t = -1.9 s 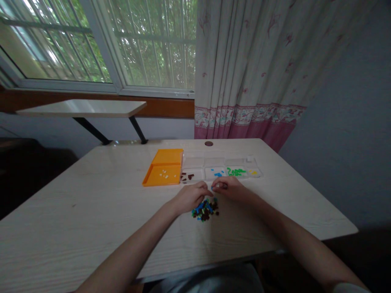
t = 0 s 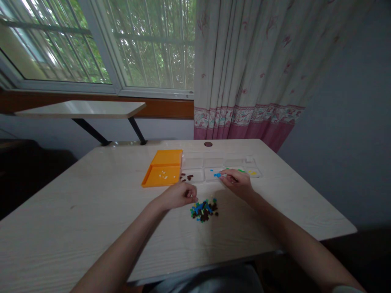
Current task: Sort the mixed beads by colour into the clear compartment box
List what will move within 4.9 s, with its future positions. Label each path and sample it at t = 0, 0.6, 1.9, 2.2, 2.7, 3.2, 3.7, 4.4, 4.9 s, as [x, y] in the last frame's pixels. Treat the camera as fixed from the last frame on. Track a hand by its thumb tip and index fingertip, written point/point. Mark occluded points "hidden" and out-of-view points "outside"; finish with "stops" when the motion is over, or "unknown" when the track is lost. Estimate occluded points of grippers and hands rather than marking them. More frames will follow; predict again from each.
green bead: hidden hidden [207, 188] [217, 177] [221, 178] [233, 169] hidden hidden hidden
left hand: [198, 201]/[192, 201] [195, 200]/[191, 201] [206, 189]/[205, 189] [204, 195]/[214, 196] [201, 191]/[202, 194] [197, 192]/[200, 194] [201, 189]/[202, 191] [208, 190]/[205, 190] [205, 189]/[205, 190]
right hand: [221, 177]/[219, 174] [222, 173]/[220, 171] [211, 190]/[209, 190] [220, 177]/[218, 177] [223, 178]/[221, 178] [235, 169]/[232, 169] [232, 171]/[228, 170] [210, 191]/[208, 191] [212, 191]/[211, 190]

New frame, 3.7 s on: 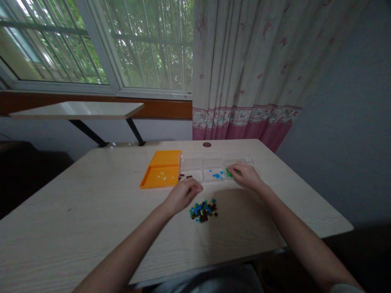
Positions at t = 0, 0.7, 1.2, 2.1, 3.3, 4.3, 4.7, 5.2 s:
white bead: [202, 189] [206, 189] [206, 191] [203, 195] [194, 179] hidden hidden hidden
left hand: [200, 189]/[201, 191] [207, 191]/[204, 191] [204, 190]/[204, 191] [200, 196]/[202, 197] [192, 181]/[193, 181] [172, 174]/[172, 175] [203, 199]/[205, 197] [201, 193]/[203, 194]
right hand: [230, 171]/[227, 170] [208, 191]/[207, 191] [211, 191]/[210, 191] [212, 197]/[209, 198] [218, 201]/[214, 202] [217, 198]/[213, 199] [209, 198]/[209, 197] [207, 194]/[208, 194]

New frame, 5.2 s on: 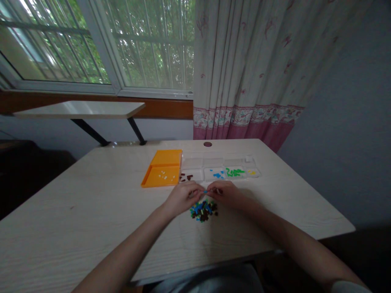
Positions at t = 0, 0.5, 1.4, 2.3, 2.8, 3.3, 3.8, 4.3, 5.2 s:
blue bead: [205, 192] [213, 180] [219, 176] hidden hidden hidden hidden hidden hidden
green bead: hidden hidden hidden [197, 196] [203, 193] [204, 192] [213, 181] [215, 180] [234, 169]
left hand: [202, 193]/[204, 193] [202, 195]/[208, 197] [199, 197]/[204, 196] [195, 194]/[197, 195] [201, 193]/[202, 194] [201, 192]/[202, 193] [196, 200]/[195, 202] [194, 197]/[195, 200] [192, 199]/[196, 201]
right hand: [208, 194]/[208, 193] [216, 182]/[214, 182] [221, 176]/[219, 175] [219, 179]/[216, 178] [205, 199]/[205, 197] [207, 195]/[205, 193] [215, 184]/[213, 182] [216, 183]/[214, 182] [236, 168]/[233, 168]

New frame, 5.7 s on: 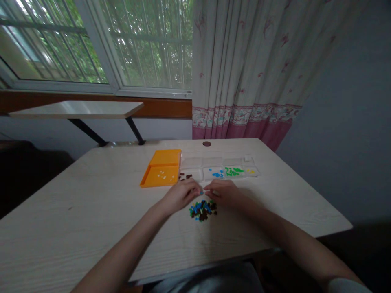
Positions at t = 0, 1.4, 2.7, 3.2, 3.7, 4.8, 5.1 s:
blue bead: [202, 190] [215, 178] hidden hidden hidden hidden hidden
blue bead: hidden hidden hidden hidden [203, 192] [221, 172] hidden
left hand: [200, 192]/[200, 194] [195, 194]/[199, 195] [194, 199]/[199, 199] [198, 194]/[200, 195] [202, 193]/[202, 194] [188, 200]/[189, 205] [186, 200]/[189, 204]
right hand: [208, 193]/[206, 192] [217, 181]/[214, 181] [215, 183]/[212, 184] [211, 189]/[210, 190] [207, 195]/[206, 196] [223, 172]/[221, 172] [225, 170]/[222, 170]

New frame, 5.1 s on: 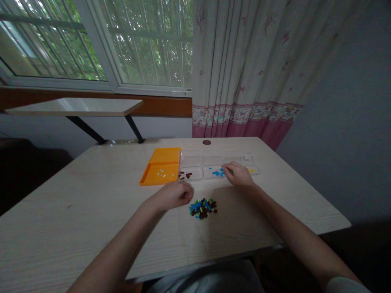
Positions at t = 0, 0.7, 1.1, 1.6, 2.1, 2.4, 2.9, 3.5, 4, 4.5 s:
yellow bead: hidden [204, 188] [203, 189] [211, 179] [214, 177] [246, 163] hidden hidden hidden hidden
green bead: hidden hidden hidden hidden hidden hidden hidden hidden [203, 191] [212, 180]
left hand: [186, 198]/[188, 202] [202, 190]/[203, 191] [200, 191]/[203, 191] [194, 198]/[196, 200] [194, 198]/[196, 200] [195, 198]/[196, 200] [195, 198]/[195, 200] [194, 195]/[194, 199] [203, 192]/[202, 195] [198, 200]/[201, 202]
right hand: [224, 169]/[222, 168] [206, 191]/[205, 191] [206, 192]/[205, 192] [214, 182]/[211, 181] [217, 179]/[214, 178] [248, 164]/[245, 164] [249, 163]/[247, 163] [214, 192]/[210, 193] [207, 194]/[204, 192] [215, 182]/[213, 183]

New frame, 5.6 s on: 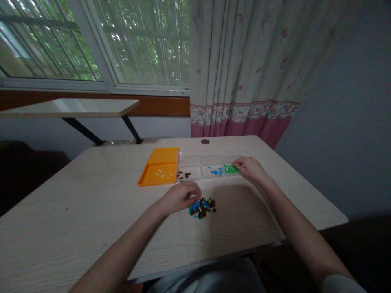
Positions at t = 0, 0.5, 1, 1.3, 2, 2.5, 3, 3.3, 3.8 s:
white bead: hidden [203, 185] [204, 184] [204, 187] [198, 180] [189, 174] hidden hidden hidden
brown bead: hidden hidden hidden hidden hidden [203, 199] [203, 195] [203, 189] [202, 188]
left hand: [198, 198]/[200, 200] [201, 185]/[200, 186] [203, 186]/[202, 186] [203, 187]/[203, 187] [195, 180]/[195, 181] [186, 175]/[186, 176] [161, 171]/[162, 172] [188, 180]/[190, 179] [199, 189]/[201, 189]
right hand: [236, 164]/[234, 165] [203, 191]/[207, 187] [206, 188]/[206, 187] [205, 190]/[206, 189] [206, 197]/[202, 198] [208, 197]/[203, 198] [209, 196]/[205, 196] [207, 189]/[205, 191] [205, 187]/[204, 191]

